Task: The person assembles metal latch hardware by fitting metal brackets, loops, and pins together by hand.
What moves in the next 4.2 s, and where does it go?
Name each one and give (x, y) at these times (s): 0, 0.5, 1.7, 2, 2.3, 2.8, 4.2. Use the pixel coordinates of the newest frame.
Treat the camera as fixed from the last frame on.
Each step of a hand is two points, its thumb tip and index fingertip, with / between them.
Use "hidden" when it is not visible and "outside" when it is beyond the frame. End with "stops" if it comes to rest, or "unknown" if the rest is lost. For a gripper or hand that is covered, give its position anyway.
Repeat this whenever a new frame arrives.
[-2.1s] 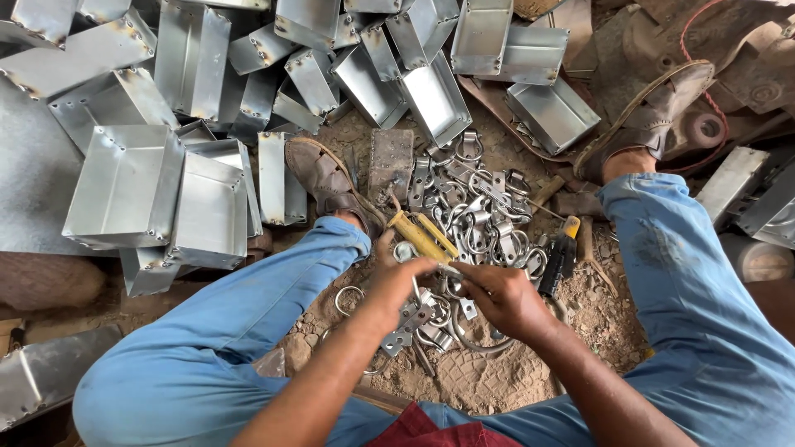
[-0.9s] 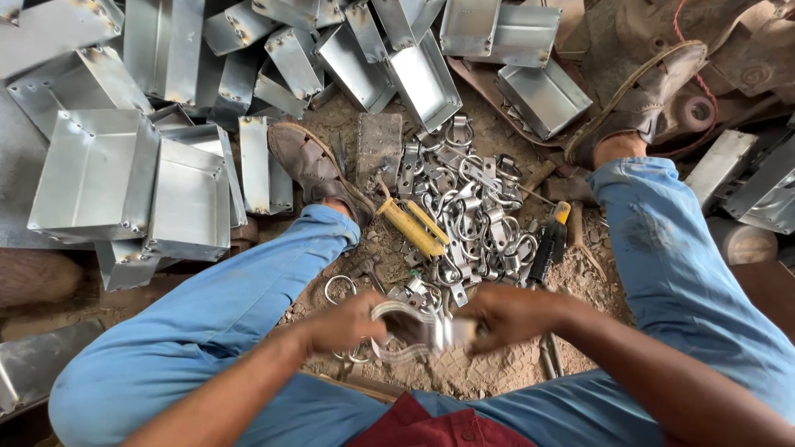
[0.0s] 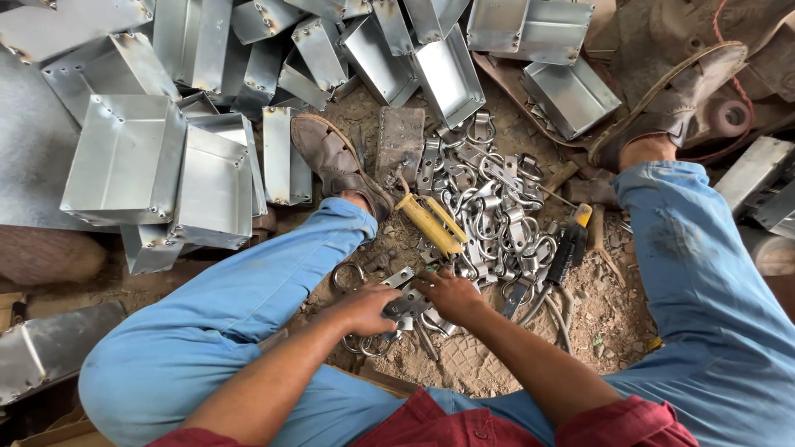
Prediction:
steel ring latch: (400, 305) (402, 308) (360, 317) (360, 317) hidden hidden hidden
steel ring latch: hidden (431, 312) (440, 324) (436, 341) (421, 360) stops
steel ring latch: hidden hidden hidden hidden (432, 302) (455, 263) (469, 268)
left hand: (394, 331)/(399, 295) (385, 353)/(397, 322) (423, 348)/(439, 321) (416, 360)/(435, 338) (409, 315)/(414, 304) (447, 291)/(436, 283) (462, 232)/(474, 243)
right hand: (446, 300)/(414, 283) (468, 297)/(438, 286) (455, 313)/(435, 296) (446, 309)/(436, 295) (442, 319)/(434, 305) (464, 260)/(459, 243) (440, 270)/(480, 237)

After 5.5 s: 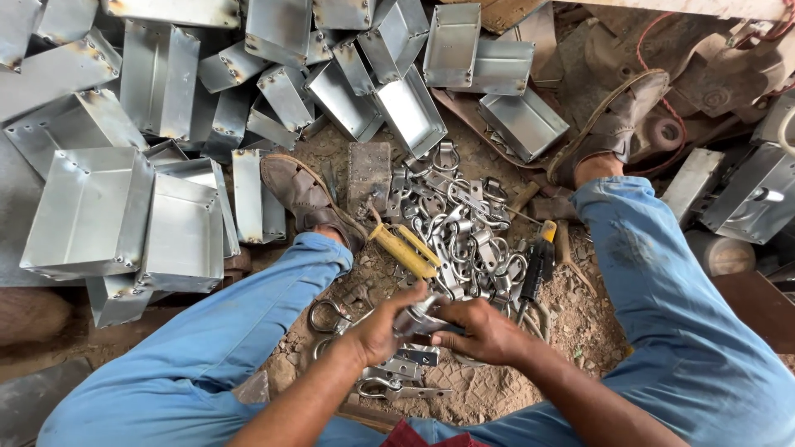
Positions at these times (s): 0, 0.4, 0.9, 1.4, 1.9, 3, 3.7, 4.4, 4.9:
steel ring latch: (421, 318) (411, 329) (391, 270) (383, 363) stops
steel ring latch: hidden hidden hidden hidden hidden hidden hidden (408, 307) (421, 288)
left hand: (416, 285)/(438, 304) (414, 271)/(433, 306) (336, 211)/(362, 241) (371, 302)/(362, 301) (363, 321)/(366, 324) (393, 325)/(387, 319) (393, 322)/(387, 317) (402, 302)/(400, 299) (412, 284)/(424, 311)
right hand: (435, 338)/(438, 332) (422, 343)/(436, 339) (406, 294)/(416, 321) (412, 363)/(418, 366) (431, 329)/(433, 327) (431, 347)/(400, 348) (423, 342)/(414, 319) (434, 327)/(409, 327) (420, 292)/(425, 269)

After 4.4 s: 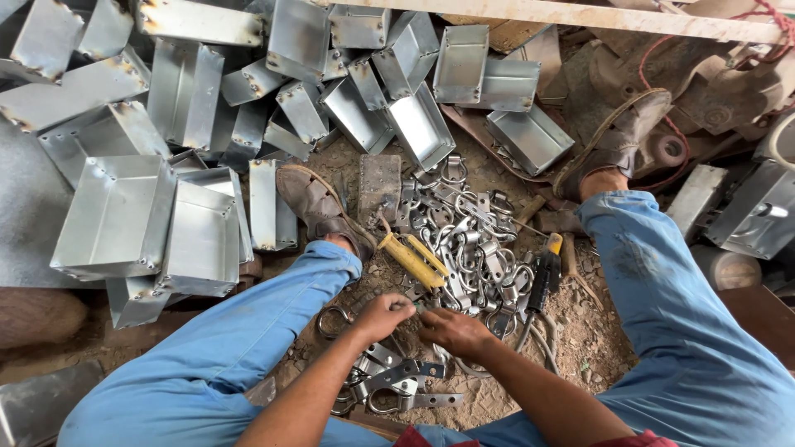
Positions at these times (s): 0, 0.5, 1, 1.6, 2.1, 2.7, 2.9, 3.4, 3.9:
steel ring latch: (420, 313) (434, 293) (441, 296) (445, 309) (408, 309) (405, 349) (389, 373) stops
left hand: (413, 310)/(410, 307) (423, 292)/(434, 319) (458, 325)/(432, 266) (438, 335)/(427, 322) (419, 271)/(403, 251) (378, 271)/(380, 260) (396, 299)/(395, 288) (393, 290)/(392, 280) (451, 355)/(435, 267)
right hand: (443, 336)/(418, 335) (431, 299)/(436, 277) (450, 275)/(449, 276) (452, 331)/(446, 306) (419, 329)/(436, 342) (411, 356)/(430, 362) (404, 357)/(409, 338) (448, 313)/(458, 287) (462, 298)/(463, 299)

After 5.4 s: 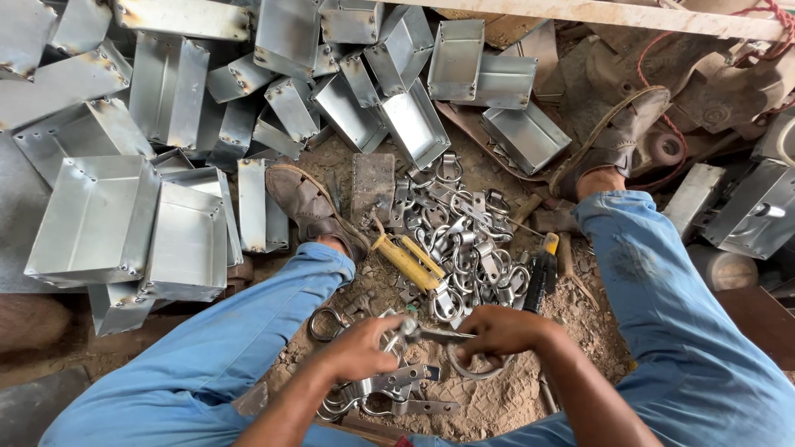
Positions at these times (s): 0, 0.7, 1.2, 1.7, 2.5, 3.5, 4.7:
steel ring latch: (412, 332) (394, 347) (394, 347) (394, 347) hidden hidden hidden
steel ring latch: hidden hidden (484, 258) (454, 267) (396, 328) (402, 319) (395, 264)
left hand: (384, 369)/(405, 325) (380, 346)/(378, 316) (391, 355)/(392, 327) (419, 317)/(404, 294) (397, 291)/(420, 301) (407, 292)/(409, 290) (382, 230)/(381, 227)
right hand: (460, 354)/(463, 358) (435, 323)/(436, 316) (470, 273)/(481, 238) (475, 250)/(482, 243) (399, 368)/(395, 296) (393, 357)/(417, 311) (407, 311)/(421, 318)

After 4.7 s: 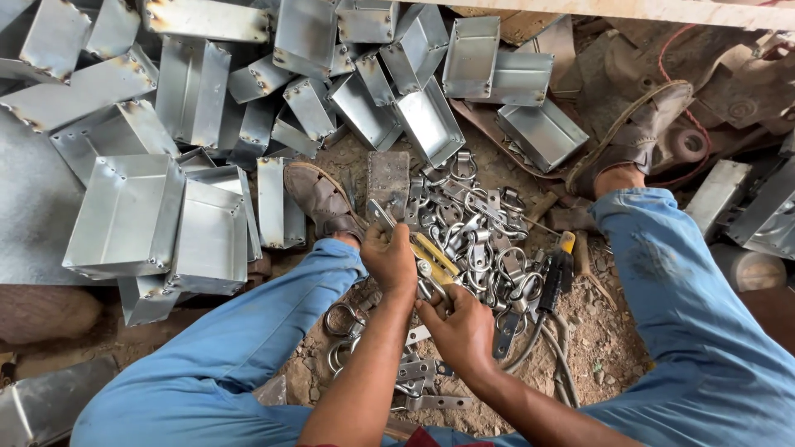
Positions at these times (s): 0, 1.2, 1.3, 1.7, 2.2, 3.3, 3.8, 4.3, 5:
steel ring latch: (414, 258) (408, 335) (408, 335) (408, 335) (408, 335) (408, 335) (408, 335) (408, 335) hidden
steel ring latch: hidden (496, 252) (495, 247) (463, 268) (452, 292) (474, 343) (449, 366) (384, 333) (381, 326)
steel ring latch: hidden hidden hidden hidden hidden hidden (480, 314) (476, 317) (462, 305)
left hand: (399, 227)/(398, 223) (408, 291)/(402, 276) (409, 292)/(404, 276) (465, 327)/(444, 285) (469, 328)/(467, 303) (423, 396)/(453, 336) (395, 397)/(431, 367) (374, 354)/(369, 340) (462, 329)/(461, 321)
right hand: (423, 306)/(437, 313) (475, 269)/(485, 267) (487, 260)/(496, 262) (465, 273)/(470, 275) (484, 269)/(488, 273) (497, 404)/(458, 329) (505, 397)/(433, 357) (469, 325)/(466, 308) (451, 301)/(481, 266)

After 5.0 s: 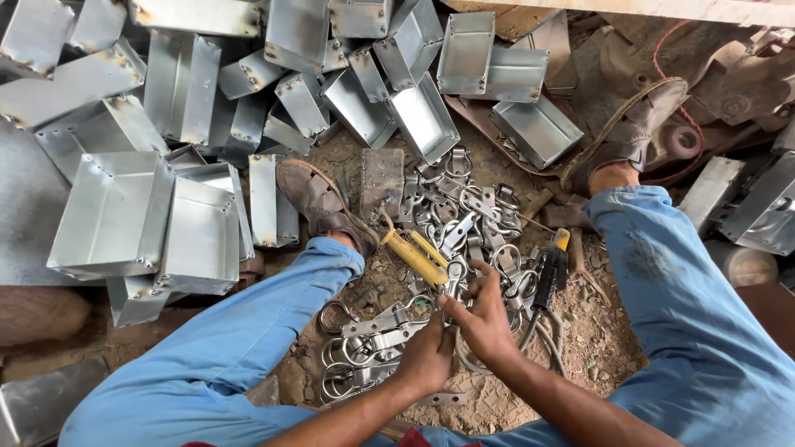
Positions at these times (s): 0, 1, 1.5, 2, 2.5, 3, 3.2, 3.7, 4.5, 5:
steel ring latch: (452, 304) (460, 394) (386, 340) hidden hidden hidden hidden hidden hidden hidden
steel ring latch: hidden (458, 304) (458, 304) (456, 304) (458, 326) (459, 301) (461, 302) (465, 298) (426, 365) hidden
left hand: (452, 328)/(452, 320) (393, 430)/(385, 425) (383, 356)/(390, 327) (402, 366)/(407, 337) (456, 351)/(436, 338) (441, 344)/(445, 318) (439, 343)/(441, 311) (428, 341)/(437, 311) (377, 369)/(388, 354) (397, 365)/(406, 335)
right hand: (442, 301)/(471, 265) (522, 439)/(448, 392) (416, 395)/(391, 349) (455, 329)/(454, 302) (466, 324)/(468, 327) (454, 292)/(471, 279) (448, 295)/(471, 278) (455, 314)/(460, 279) (454, 405)/(422, 355) (483, 275)/(491, 252)

